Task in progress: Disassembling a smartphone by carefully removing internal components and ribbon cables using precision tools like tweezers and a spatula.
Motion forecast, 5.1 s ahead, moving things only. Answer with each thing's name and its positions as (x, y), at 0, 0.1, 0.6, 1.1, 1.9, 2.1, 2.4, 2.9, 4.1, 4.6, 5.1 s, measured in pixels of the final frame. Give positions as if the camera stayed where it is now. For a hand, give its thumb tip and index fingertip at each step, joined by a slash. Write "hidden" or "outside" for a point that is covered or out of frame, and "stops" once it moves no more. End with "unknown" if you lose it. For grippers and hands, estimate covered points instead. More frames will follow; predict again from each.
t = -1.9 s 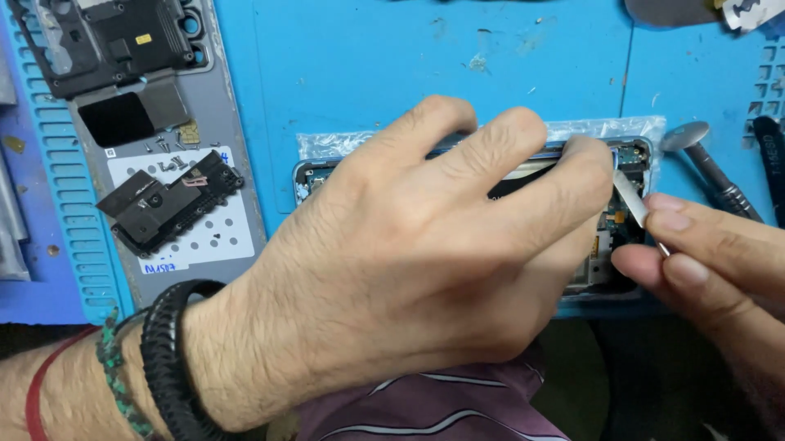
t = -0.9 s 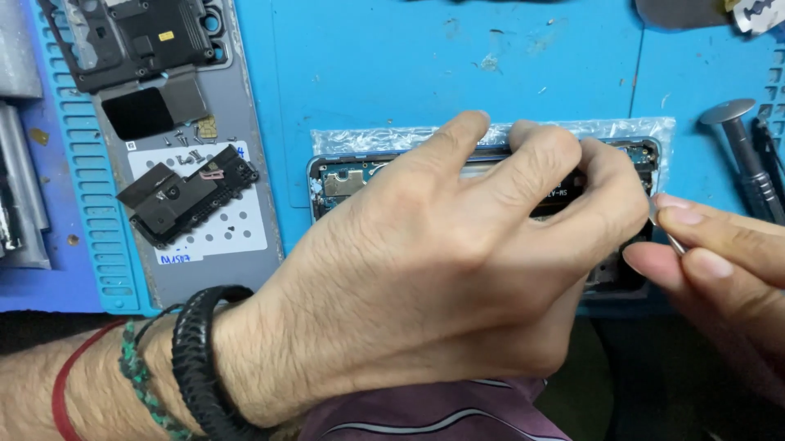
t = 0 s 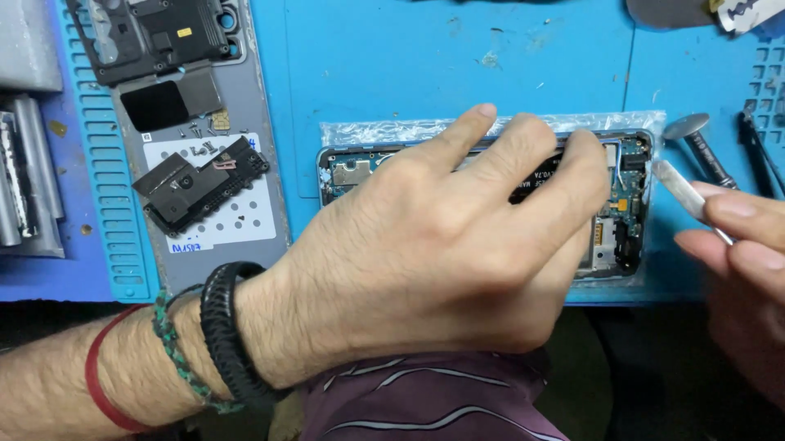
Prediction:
thin metal spatula: (680, 221) (682, 220) (655, 224) (649, 231) (625, 218) (625, 215) (626, 207) (628, 195) hidden (733, 52) (722, 48)
left hand: (569, 195)/(567, 171) (567, 198)/(563, 178) (549, 210)/(565, 174) (552, 212)/(565, 174) (549, 218)/(571, 169) (548, 219)/(572, 168) (558, 213)/(570, 174) (558, 204)/(544, 208) (578, 190)/(575, 167) (592, 194)/(578, 176) (554, 211)/(570, 175)

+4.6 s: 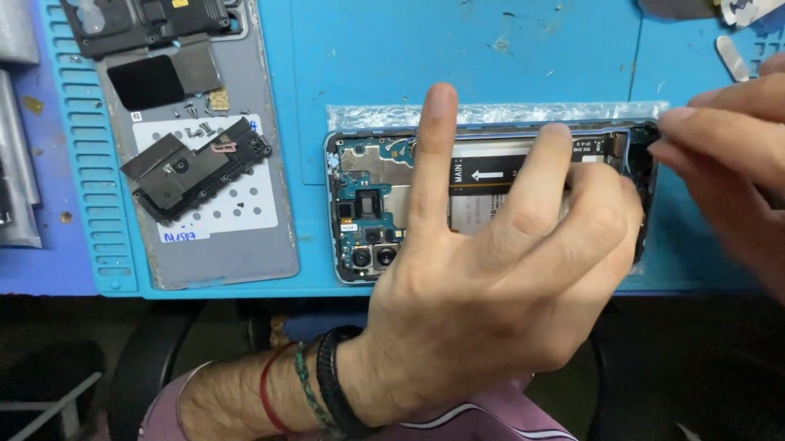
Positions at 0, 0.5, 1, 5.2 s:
thin metal spatula: (734, 61) (723, 57) (722, 68) (631, 192)
left hand: (623, 200)/(601, 181) (581, 217)/(591, 180) (570, 222)/(582, 181) (660, 219)/(653, 187)
right hand: (669, 163)/(670, 115) (655, 171)/(639, 122) (665, 173)/(626, 124) (700, 159)/(680, 119)

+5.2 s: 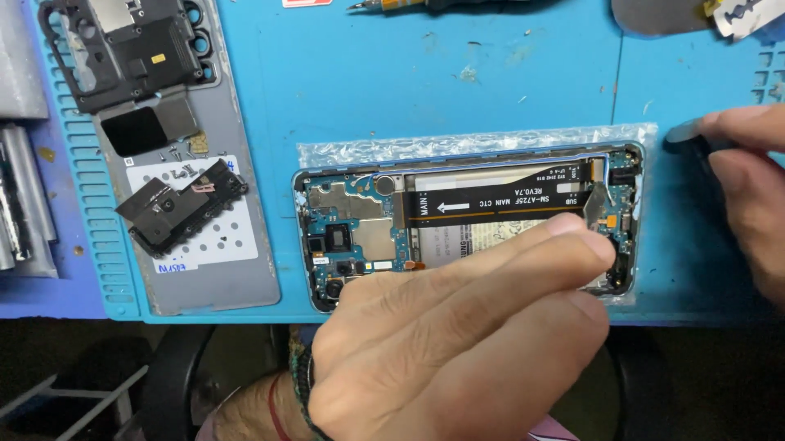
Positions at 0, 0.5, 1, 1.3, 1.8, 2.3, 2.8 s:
thin metal spatula: (592, 220) (575, 223) (572, 218) (563, 218) (566, 224) (557, 229) (536, 239)
left hand: (623, 250)/(614, 216) (578, 256)/(578, 248) (559, 268)/(573, 285) (553, 279)/(575, 311) (551, 311)/(574, 356) (535, 320)/(569, 343) (503, 396)/(559, 342)
right hand: (729, 159)/(707, 116) (719, 161)/(703, 118) (666, 193)/(639, 158) (629, 203)/(602, 141) (620, 171)/(588, 105) (623, 168)/(610, 77) (607, 202)/(601, 143)

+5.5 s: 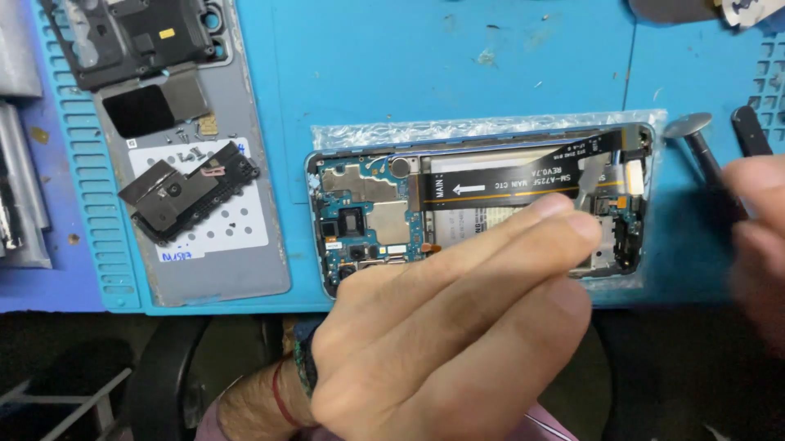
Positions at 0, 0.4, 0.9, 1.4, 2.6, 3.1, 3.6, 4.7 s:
thin metal spatula: (585, 196) (549, 150) (568, 133) (576, 148) (555, 157) (541, 156) (456, 178) (402, 185)
black ribbon cable with orange connectors: (515, 183) (513, 176) (525, 164) (517, 192) (560, 183) (539, 175) (516, 167) (528, 170)
right hand: (706, 213)/(690, 231) (662, 304)/(649, 244) (616, 311)/(637, 262) (580, 250)/(586, 182) (602, 243)/(587, 229) unknown

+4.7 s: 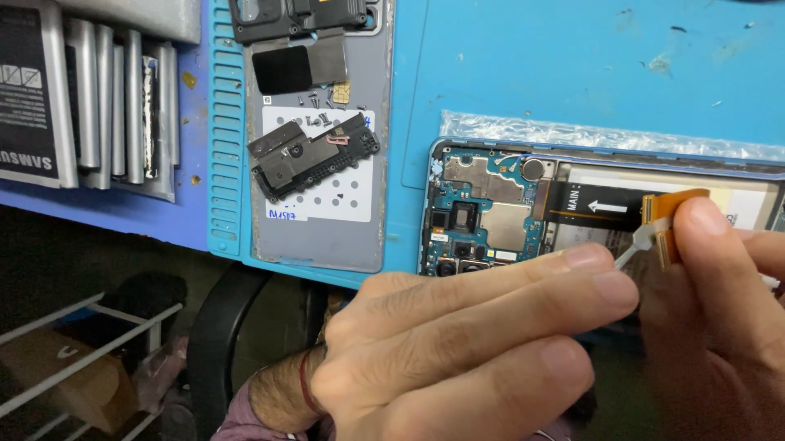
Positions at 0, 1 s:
thin metal spatula: (632, 251) (627, 233)
left hand: (536, 439)/(551, 344) (515, 376)/(536, 327)
right hand: (665, 260)/(691, 221) (620, 280)/(647, 236)

